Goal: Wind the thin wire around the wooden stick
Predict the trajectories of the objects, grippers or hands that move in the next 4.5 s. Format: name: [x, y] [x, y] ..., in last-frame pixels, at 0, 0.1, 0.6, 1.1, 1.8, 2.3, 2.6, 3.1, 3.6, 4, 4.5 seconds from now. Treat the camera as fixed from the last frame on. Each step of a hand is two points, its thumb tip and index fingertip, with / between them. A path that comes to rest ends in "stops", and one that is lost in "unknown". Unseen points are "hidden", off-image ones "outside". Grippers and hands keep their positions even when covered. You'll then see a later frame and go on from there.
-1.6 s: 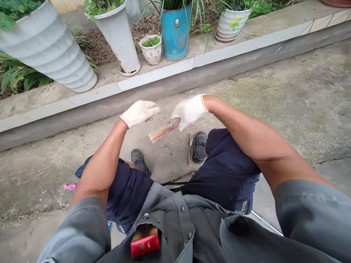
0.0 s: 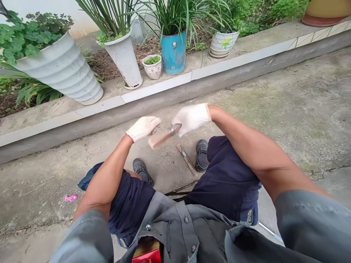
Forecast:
wooden stick wound with wire: hidden [175, 108] [180, 134] [191, 100] [184, 99] [174, 120] [190, 104] [175, 114] [183, 129] [180, 102] [176, 128]
thin metal wire: hidden hidden [166, 129] [167, 122] [167, 114] hidden hidden hidden [165, 127] [167, 114] hidden
left hand: [161, 121]/[158, 129] [164, 123]/[161, 132] [160, 121]/[156, 129] [164, 127]/[164, 133] [167, 128]/[165, 135] [158, 123]/[159, 128] [165, 129]/[163, 135] [164, 129]/[161, 135] [157, 123]/[157, 128] [166, 129]/[166, 135] [161, 125]/[159, 131]

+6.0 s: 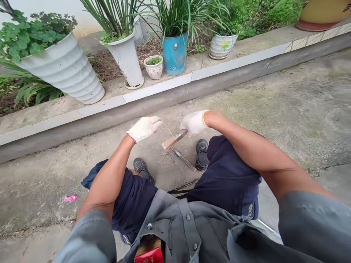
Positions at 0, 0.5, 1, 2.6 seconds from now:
wooden stick wound with wire: [183, 133] [178, 89] [174, 128] [168, 121]
thin metal wire: [168, 129] [164, 107] hidden hidden
left hand: [161, 122]/[161, 127] [161, 128]/[161, 133] [162, 126]/[162, 131] [166, 127]/[163, 133]
right hand: [191, 135]/[190, 134] [180, 98]/[181, 94] [176, 131]/[177, 124] [171, 131]/[173, 123]

